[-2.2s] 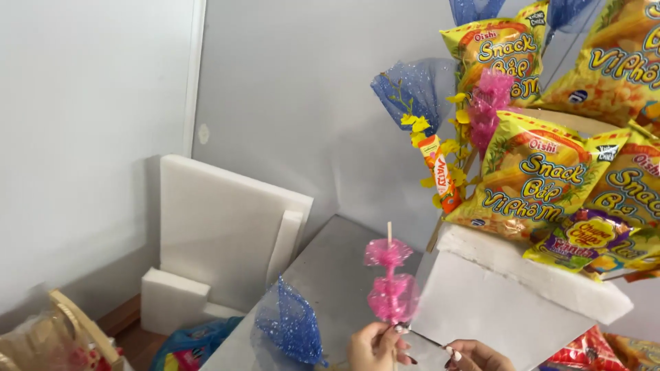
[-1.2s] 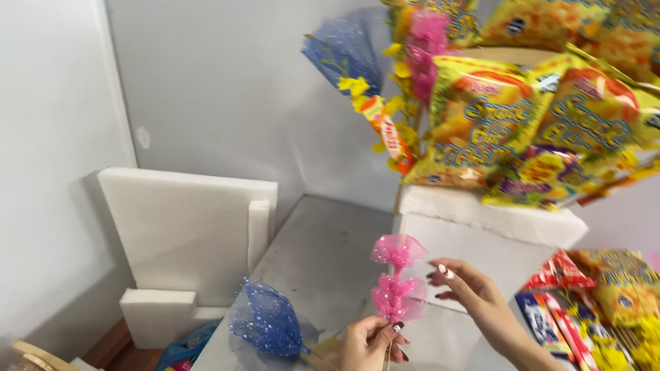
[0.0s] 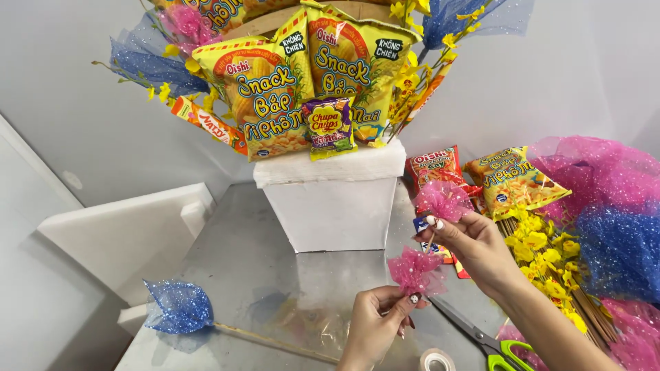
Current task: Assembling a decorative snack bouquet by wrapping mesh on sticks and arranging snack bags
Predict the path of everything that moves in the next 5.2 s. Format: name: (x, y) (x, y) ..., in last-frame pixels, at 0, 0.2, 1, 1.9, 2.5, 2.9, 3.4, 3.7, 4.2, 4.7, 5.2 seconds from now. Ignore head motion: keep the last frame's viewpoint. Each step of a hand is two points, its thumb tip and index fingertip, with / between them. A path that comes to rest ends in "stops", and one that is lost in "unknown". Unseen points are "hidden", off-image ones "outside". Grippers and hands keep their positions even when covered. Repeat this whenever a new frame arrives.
pink mesh flower on a wooden stick: (422, 260) (421, 260) (413, 256) (408, 255) (409, 253) (406, 249) (414, 252) (412, 253) (418, 263) (417, 267) (401, 259)
left hand: (415, 296)/(420, 298) (415, 295)/(421, 296) (406, 289)/(412, 289) (402, 291)/(407, 290) (399, 291)/(406, 289) (397, 289)/(406, 288) (401, 294)/(412, 296) (402, 295)/(410, 293) (405, 302)/(413, 300) (401, 306)/(409, 301) (397, 298)/(405, 294)
right hand: (436, 225)/(429, 226) (431, 231)/(426, 237) (426, 244)/(416, 252) (413, 262)/(395, 259) (412, 254)/(398, 249) (407, 262)/(412, 260) (412, 269)/(408, 272) (415, 271)/(404, 261) (455, 263)/(415, 215) (437, 240)/(434, 211) (430, 256)/(427, 217)

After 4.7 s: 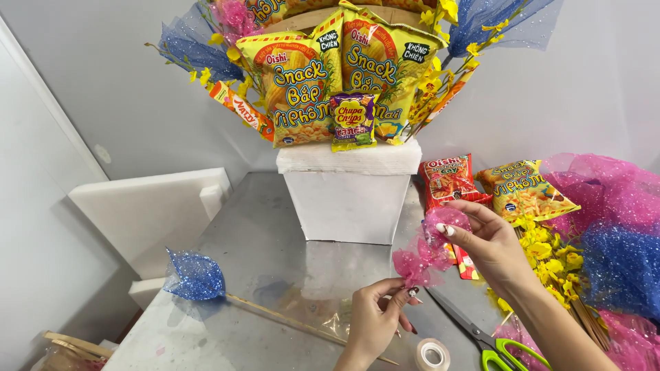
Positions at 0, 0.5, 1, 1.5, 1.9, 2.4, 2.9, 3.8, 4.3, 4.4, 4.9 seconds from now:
pink mesh flower on a wooden stick: (426, 255) (412, 246) (418, 245) (412, 247) (420, 250) (418, 246) (401, 207) (417, 184) (424, 193) (422, 189) (398, 105)
left hand: (408, 289)/(415, 286) (405, 281)/(412, 279) (408, 285)/(418, 286) (409, 284)/(414, 286) (413, 288)/(418, 288) (411, 283)/(416, 284) (401, 242)/(400, 237) (358, 278)/(361, 278) (346, 299)/(365, 305) (362, 303)/(361, 304) (366, 242)/(366, 234)
right hand: (447, 230)/(446, 205) (439, 244)/(440, 210) (419, 258)/(421, 235) (419, 260)/(417, 234) (434, 230)/(425, 231) (441, 228)/(428, 229) (402, 284)/(390, 276) (421, 269)/(407, 256) (424, 284)/(408, 273) (421, 276)/(408, 270) (386, 193)/(375, 193)

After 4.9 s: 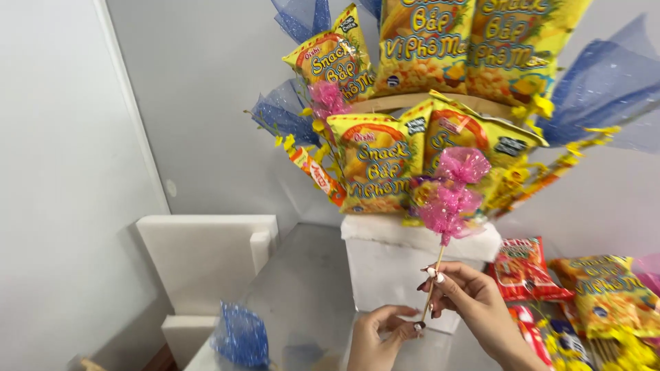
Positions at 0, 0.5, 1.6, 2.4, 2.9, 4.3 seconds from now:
pink mesh flower on a wooden stick: (452, 201) (440, 157) (548, 55) (473, 121) (458, 124) (454, 154)
left hand: (419, 323)/(417, 313) (401, 263)/(403, 266) (425, 148)/(431, 117) (433, 156)/(447, 131) (435, 157)/(447, 133) (432, 166)/(445, 142)
right hand: (439, 279)/(428, 276) (419, 211)/(410, 208) (489, 94)/(486, 92) (459, 146)/(464, 153) (454, 158)/(469, 159) (451, 182)/(459, 188)

